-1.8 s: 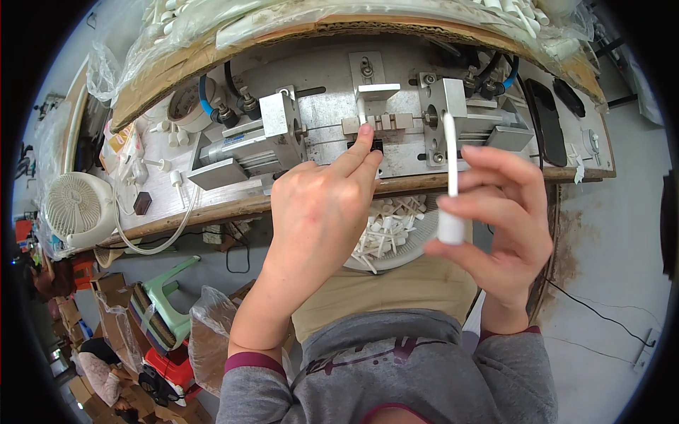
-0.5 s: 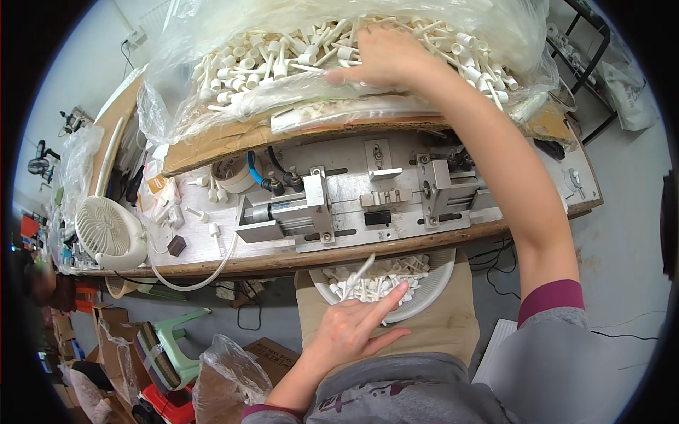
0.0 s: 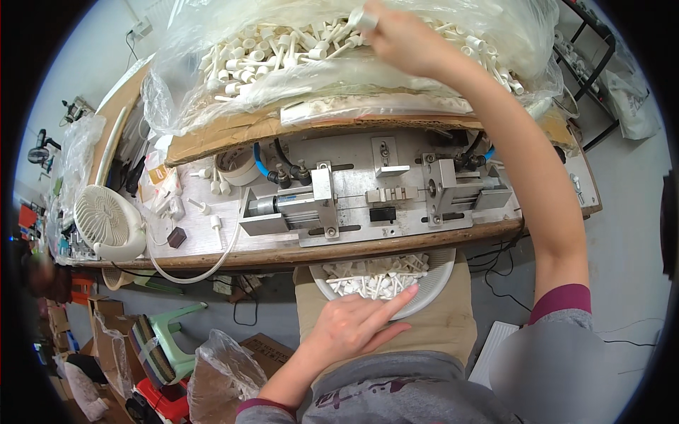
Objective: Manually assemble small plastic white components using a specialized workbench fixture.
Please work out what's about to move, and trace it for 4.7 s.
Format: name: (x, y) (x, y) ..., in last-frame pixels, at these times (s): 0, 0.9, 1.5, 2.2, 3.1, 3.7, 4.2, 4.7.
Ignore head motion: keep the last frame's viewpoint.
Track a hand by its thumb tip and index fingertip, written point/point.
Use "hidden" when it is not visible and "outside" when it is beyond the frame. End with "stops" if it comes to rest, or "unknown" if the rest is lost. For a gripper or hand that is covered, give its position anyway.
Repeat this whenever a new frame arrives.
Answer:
bunch of white plastic stems: (361, 21) (442, 192) (450, 226) (460, 227) (466, 236) (485, 235) (483, 267) (384, 215)
white plastic stem with cap: hidden (414, 216) (379, 207) (380, 192) hidden hidden hidden hidden
white plastic stem with cap: hidden hidden (437, 240) (441, 246) (380, 189) hidden hidden hidden
white plastic stem with cap: hidden hidden (454, 199) (461, 204) (452, 238) (386, 212) (381, 189) hidden
left hand: (400, 325)/(409, 284) (413, 260)/(416, 221) (385, 245)/(389, 223) (389, 242)/(389, 221) (385, 239)/(389, 218) (389, 250)/(392, 224) (387, 243)/(388, 220) (387, 257)/(387, 234)
right hand: (369, 36)/(380, 35) (420, 181)/(392, 190) (440, 208)/(421, 227) (437, 219)/(439, 226) (457, 217)/(436, 243) (471, 206)/(435, 229) (452, 218)/(445, 193) (449, 65)/(425, 50)

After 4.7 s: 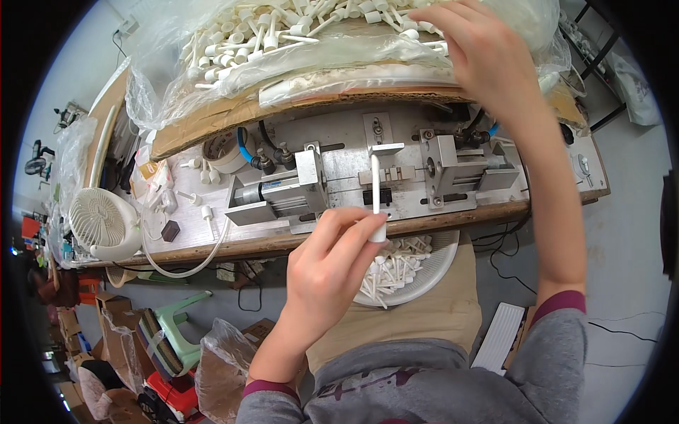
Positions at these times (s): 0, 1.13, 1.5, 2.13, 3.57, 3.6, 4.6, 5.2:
white plastic stem with cap: hidden (397, 219) (376, 177) (378, 191) hidden hidden hidden hidden
bunch of white plastic stems: hidden (419, 238) (435, 229) (433, 218) (377, 175) (377, 175) hidden hidden
left hand: (381, 245)/(380, 220) (399, 254)/(402, 222) (382, 229)/(386, 208) (411, 261)/(417, 236) (393, 307)/(388, 289) (394, 309)/(389, 293) (323, 259)/(307, 251) (328, 276)/(301, 258)
right hand: (443, 33)/(414, 17) (393, 188)/(395, 221) (435, 203)/(423, 204) (422, 216)/(418, 209) (391, 235)/(375, 199) (390, 235)/(374, 200) (362, 288)/(342, 281) (391, 259)/(371, 240)

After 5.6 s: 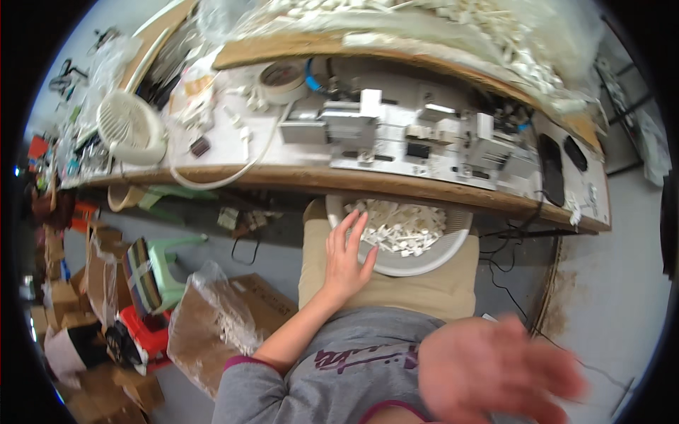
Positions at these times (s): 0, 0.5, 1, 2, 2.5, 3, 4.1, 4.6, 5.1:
white plastic stem with cap: hidden hidden hidden hidden hidden (428, 46) (423, 126) hidden hidden
white plastic stem with cap: hidden hidden hidden hidden (444, 20) (460, 64) (480, 138) (426, 137) (423, 128)
left hand: (373, 249)/(364, 215) (385, 261)/(385, 231) (364, 251)/(361, 223) (362, 257)/(363, 230) (402, 40)/(406, 16) (427, 60)/(429, 40) (421, 176)/(427, 154) (418, 23)/(414, 14) (401, 20)/(403, 1)

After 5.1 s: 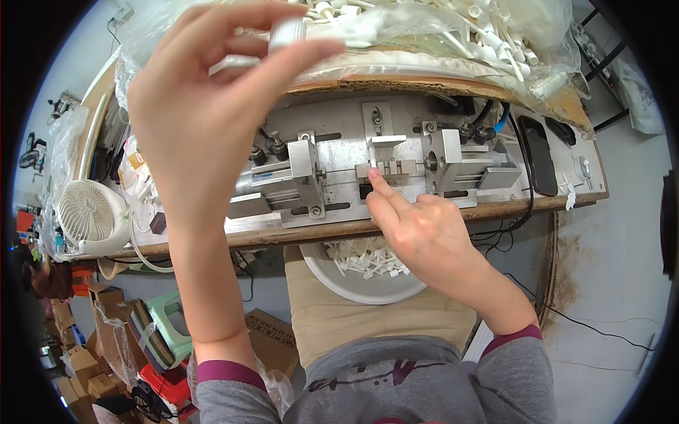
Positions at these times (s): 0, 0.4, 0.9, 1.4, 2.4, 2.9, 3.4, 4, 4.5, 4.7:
white plastic stem with cap: (289, 34) (354, 171) (377, 159) (375, 164) hidden hidden hidden hidden hidden hidden
bunch of white plastic stems: hidden hidden (341, 17) outside (455, 111) (464, 158) (444, 184) (481, 167) (474, 188) (457, 195)
white plastic stem with cap: hidden hidden hidden hidden (371, 171) (371, 161) (374, 195) hidden hidden hidden
white plastic stem with cap: hidden hidden hidden hidden (431, 135) (438, 189) (418, 218) (377, 184) stops
white plastic stem with cap: hidden hidden hidden hidden (438, 112) (449, 162) (420, 196) (458, 171) (450, 202) (425, 228)
left hand: (293, 48)/(290, 17) (359, 227)/(364, 199) (377, 221)/(378, 202) (382, 225)/(378, 207) (382, 221)/(375, 177) (380, 223)/(379, 200) (405, 269)/(413, 239) (378, 227)/(372, 211) (379, 224)/(377, 201) (413, 266)/(411, 207)
right hand: (393, 221)/(392, 212) outside (364, 36)/(355, 16) outside (465, 73)/(428, 75) (473, 126)/(438, 129) (449, 157)/(413, 164) (493, 147)/(459, 145) (486, 165)/(450, 174) (459, 180)/(421, 200)

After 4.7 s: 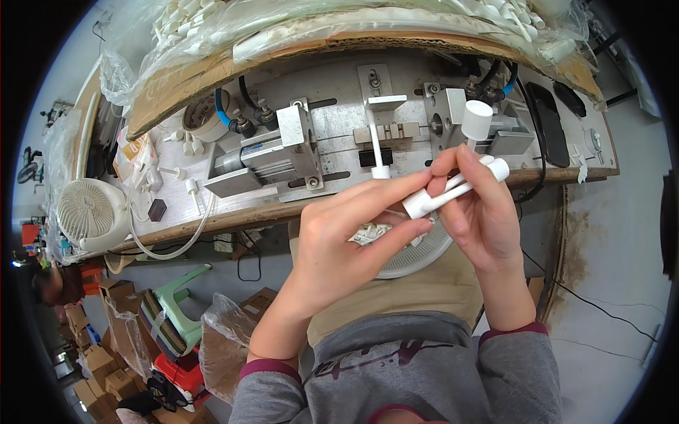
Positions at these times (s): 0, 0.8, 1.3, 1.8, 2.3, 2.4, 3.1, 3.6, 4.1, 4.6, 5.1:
bunch of white plastic stems: (469, 159) (487, 212) (488, 190) (481, 164) (387, 151) (378, 147) (368, 166) hidden hidden hidden hidden
white plastic stem with cap: (435, 196) (376, 130) (375, 171) hidden hidden hidden hidden hidden hidden hidden hidden
white plastic stem with cap: hidden hidden (390, 179) (375, 126) (367, 213) hidden hidden hidden hidden hidden hidden
white plastic stem with cap: hidden hidden hidden hidden hidden hidden (258, 21) (363, 82) (387, 118) (380, 121) hidden
bunch of white plastic stems: hidden hidden hidden hidden hidden hidden hidden hidden outside outside (453, 114)
left hand: (422, 238)/(418, 173) (384, 193)/(382, 163) (401, 233)/(400, 192) (381, 192)/(385, 164) outside (302, 2)/outside (240, 23)/(239, 17) (414, 165)/(366, 117) (399, 184)/(390, 165) (391, 183)/(382, 179) (387, 194)/(364, 132)
right hand: (471, 144)/(429, 165) (454, 166)/(451, 146) (454, 151)/(456, 119) (446, 210)/(488, 152) (404, 194)/(402, 180) (396, 190)/(394, 179) (370, 41)/(385, 32) outside outside outside (412, 134)/(407, 121)

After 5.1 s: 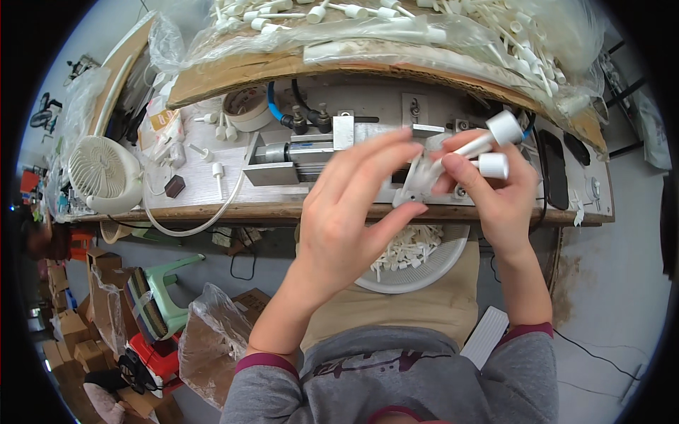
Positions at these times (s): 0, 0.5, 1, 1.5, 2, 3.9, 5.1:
bunch of white plastic stems: (483, 148) (531, 142) (503, 203) (496, 188) (462, 176) hidden hidden
white plastic stem with cap: (419, 178) (418, 189) (408, 147) hidden hidden hidden hidden
white plastic stem with cap: hidden (534, 135) (491, 205) (405, 179) (406, 147) hidden hidden
bunch of white plastic stems: hidden hidden hidden hidden hidden (414, 24) (464, 189)
left hand: (417, 207)/(414, 150) (409, 232)/(414, 208) (404, 207)/(411, 185) (406, 220)/(410, 192) (408, 206)/(410, 181) (400, 206)/(407, 188) (440, 241)/(457, 206)
right hand: (448, 159)/(444, 148) (509, 133)/(496, 121) (484, 181)/(492, 170) (447, 200)/(480, 147) (446, 211)/(464, 179) (430, 47)/(431, 33) (481, 183)/(460, 168)

